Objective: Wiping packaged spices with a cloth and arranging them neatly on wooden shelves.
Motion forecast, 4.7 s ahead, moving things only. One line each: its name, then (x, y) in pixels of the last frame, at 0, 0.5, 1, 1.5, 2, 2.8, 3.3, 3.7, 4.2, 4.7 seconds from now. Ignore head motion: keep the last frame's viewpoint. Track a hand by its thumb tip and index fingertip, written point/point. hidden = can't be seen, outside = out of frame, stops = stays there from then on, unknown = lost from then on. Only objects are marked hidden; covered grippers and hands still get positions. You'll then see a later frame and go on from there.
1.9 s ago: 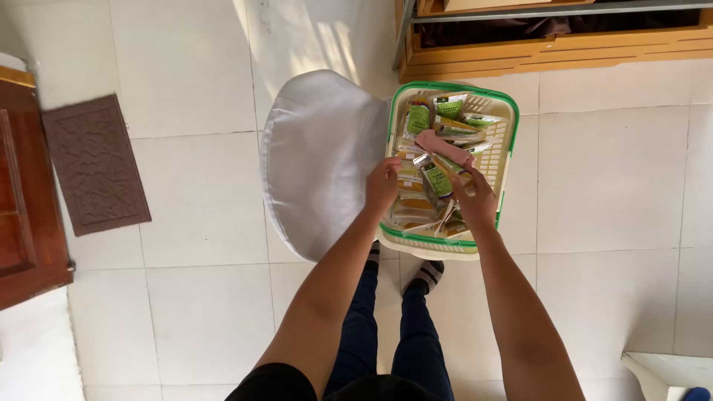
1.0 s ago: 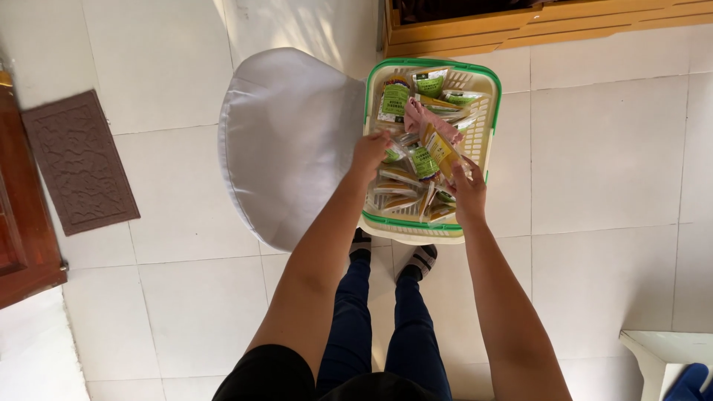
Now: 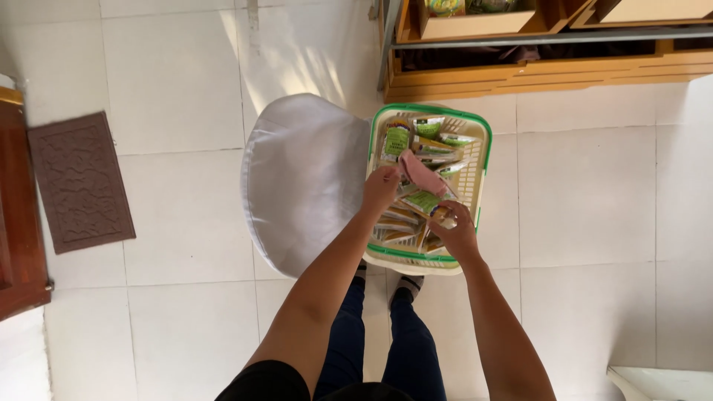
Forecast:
turmeric pouch with green label: (442, 213) (429, 203) (386, 148) (381, 151) (391, 154) (394, 160) (400, 173) (417, 213) (480, 251) (623, 288)
white wiping cloth: hidden hidden hidden hidden hidden hidden (428, 160) (486, 198) (520, 332) (595, 322)
pink cloth: (420, 173) (403, 192) stops
left hand: (396, 175)/(394, 170) (411, 196)/(406, 175) (361, 155)/(365, 156) (360, 156)/(363, 158) (377, 154)/(379, 154) (379, 156)/(378, 158) (386, 167)/(386, 168) (408, 191)/(400, 188) (479, 226)/(455, 216) (647, 298)/(611, 275)
right hand: (428, 227)/(439, 204) (447, 200)/(445, 195) (427, 164)/(425, 148) (436, 170)/(435, 169) (415, 165)/(408, 158) (420, 160)/(421, 164) (442, 155)/(442, 155) (540, 200)/(536, 197) (485, 302)/(573, 269) (587, 296)/(622, 264)

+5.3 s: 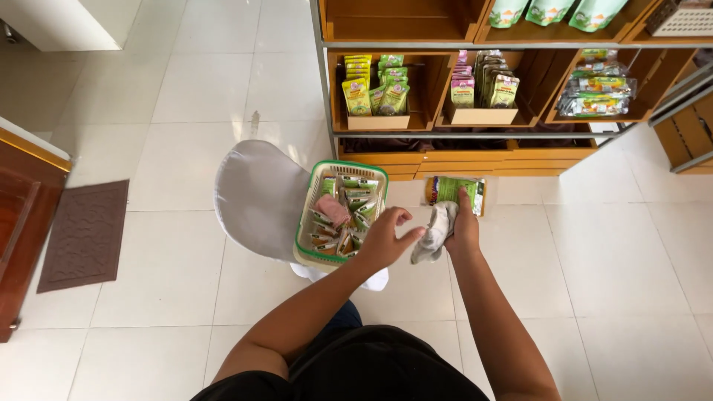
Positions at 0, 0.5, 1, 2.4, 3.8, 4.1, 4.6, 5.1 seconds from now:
turmeric pouch with green label: (458, 194) (454, 153) (443, 125) (439, 147) (479, 148) (496, 143) (507, 140) (495, 132)
white wiping cloth: (435, 232) (422, 179) (379, 99) (447, 112) (481, 146) (493, 170) (489, 161) (455, 181)
left hand: (422, 230)/(408, 219) (412, 167)/(412, 182) (381, 95)/(377, 103) (435, 124)/(446, 110) (467, 156)/(485, 143) (484, 189)/(496, 190) (478, 175)/(492, 157) (448, 169)/(446, 163)
right hand: (464, 186)/(449, 200) (458, 138)/(444, 159) (448, 107)/(444, 125) (434, 162)/(434, 151) (505, 138)/(473, 149) (523, 134)/(494, 143) (508, 145)/(504, 143) (483, 142)/(495, 132)

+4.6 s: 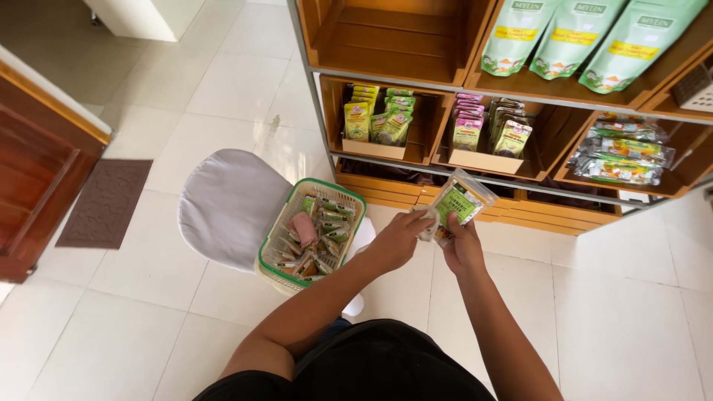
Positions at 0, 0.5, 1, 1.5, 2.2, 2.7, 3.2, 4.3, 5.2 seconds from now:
turmeric pouch with green label: (458, 204) (432, 195) (379, 193) (339, 186) (358, 153) (402, 72) (421, 18) (446, 3) outside
white wiping cloth: (428, 223) (408, 232) (360, 210) (335, 167) (341, 172) (376, 101) (403, 61) (428, 44) (401, 46)
left hand: (413, 235)/(432, 220) (401, 219)/(405, 211) (364, 197)/(369, 188) (331, 164)/(343, 162) (336, 146)/(357, 157) (377, 97)/(377, 92) (403, 43)/(404, 26) (429, 22)/(428, 17) (396, 23)/(399, 22)
right hand: (455, 210)/(457, 206) (419, 203)/(438, 194) (385, 199)/(388, 198) (355, 183)/(353, 186) (361, 164)/(371, 163) (399, 89)/(411, 77) (415, 36)/(429, 26) (444, 30)/(456, 13) (420, 42)/(422, 33)

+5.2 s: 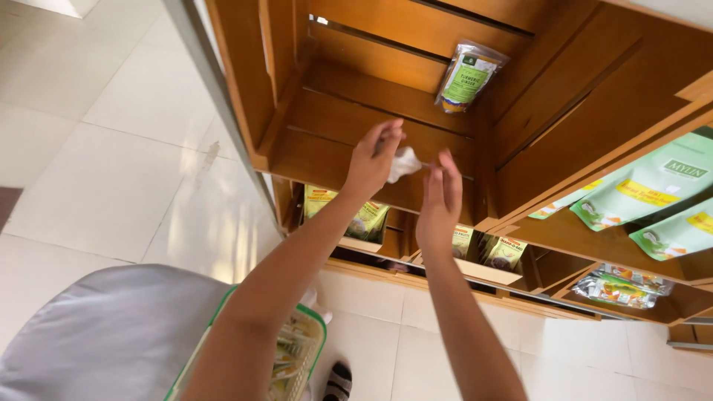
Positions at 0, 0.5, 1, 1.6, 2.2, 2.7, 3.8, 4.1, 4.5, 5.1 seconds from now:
turmeric pouch with green label: hidden hidden hidden (285, 361) (241, 368) (258, 398) outside outside outside outside
white wiping cloth: (403, 164) (348, 297) (264, 351) (199, 386) (198, 387) (191, 398) outside outside outside outside
left hand: (400, 130)/(402, 122) (340, 296)/(342, 281) (267, 348)/(275, 346) (206, 372)/(213, 378) (202, 390)/(205, 365) (180, 399)/(198, 364) outside outside outside outside
right hand: (437, 171)/(441, 154) (362, 292)/(366, 283) (287, 350)/(287, 339) (298, 372)/(296, 359) (260, 369)/(262, 367) outside/(298, 400) outside outside outside outside

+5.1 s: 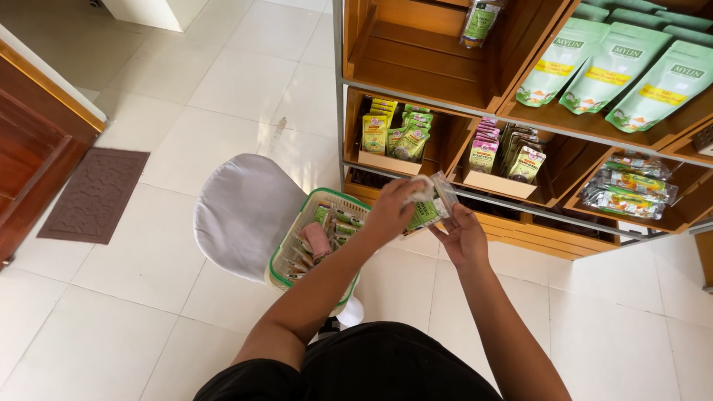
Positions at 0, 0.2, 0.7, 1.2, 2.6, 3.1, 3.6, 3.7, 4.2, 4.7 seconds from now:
turmeric pouch with green label: (430, 205) (430, 205) (431, 200) (431, 200) (437, 201) (436, 223) (436, 211) (435, 209) (414, 196) (400, 178)
white wiping cloth: (420, 190) (414, 189) (423, 224) (399, 195) (425, 203) (432, 191) (412, 173) (418, 177) (402, 188) (369, 209)
left hand: (411, 202)/(423, 183) (405, 200)/(417, 182) (418, 234)/(431, 236) (389, 204)/(404, 186) (419, 216)/(431, 195) (424, 208)/(445, 196) (394, 178)/(418, 175) (403, 185)/(425, 178) (394, 203)/(405, 189) (368, 201)/(370, 190)
right hand: (459, 204)/(461, 207) (463, 205)/(465, 207) (466, 203)/(467, 203) (468, 198)/(469, 199) (466, 202)/(435, 196) (460, 206)/(425, 211) (467, 205)/(425, 201) (462, 202)/(424, 199) (435, 190)/(409, 190) (411, 175)/(396, 177)

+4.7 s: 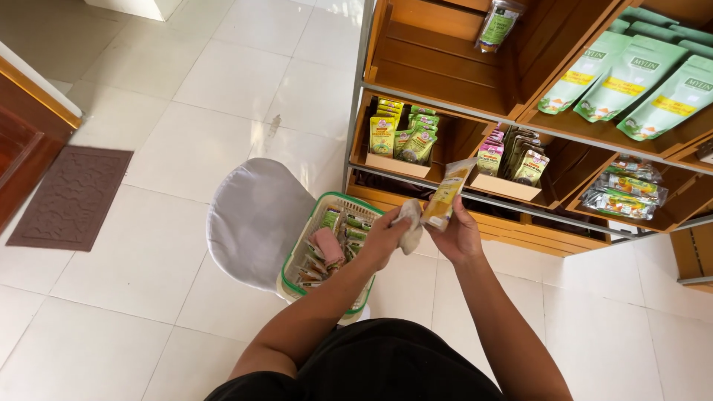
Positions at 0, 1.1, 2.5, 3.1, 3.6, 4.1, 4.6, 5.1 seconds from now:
turmeric pouch with green label: (447, 195) (440, 190) (483, 46) (490, 38) (490, 37) (495, 30) (495, 30) hidden
white wiping cloth: (410, 225) (402, 210) (466, 66) (474, 58) (472, 67) (437, 105) (366, 175) (327, 217)
left hand: (411, 218)/(408, 205) (406, 217)/(409, 203) (465, 50)/(466, 50) (470, 43)/(473, 43) (466, 53)/(465, 50) (429, 82)/(433, 89) (376, 166)/(368, 170) (332, 207)/(331, 207)
right hand: (461, 194)/(441, 194) (443, 189)/(437, 191) (480, 60)/(492, 52) (491, 55)/(504, 44) (486, 65)/(490, 56) (462, 104)/(463, 94) (379, 167)/(381, 164) (368, 231)/(370, 230)

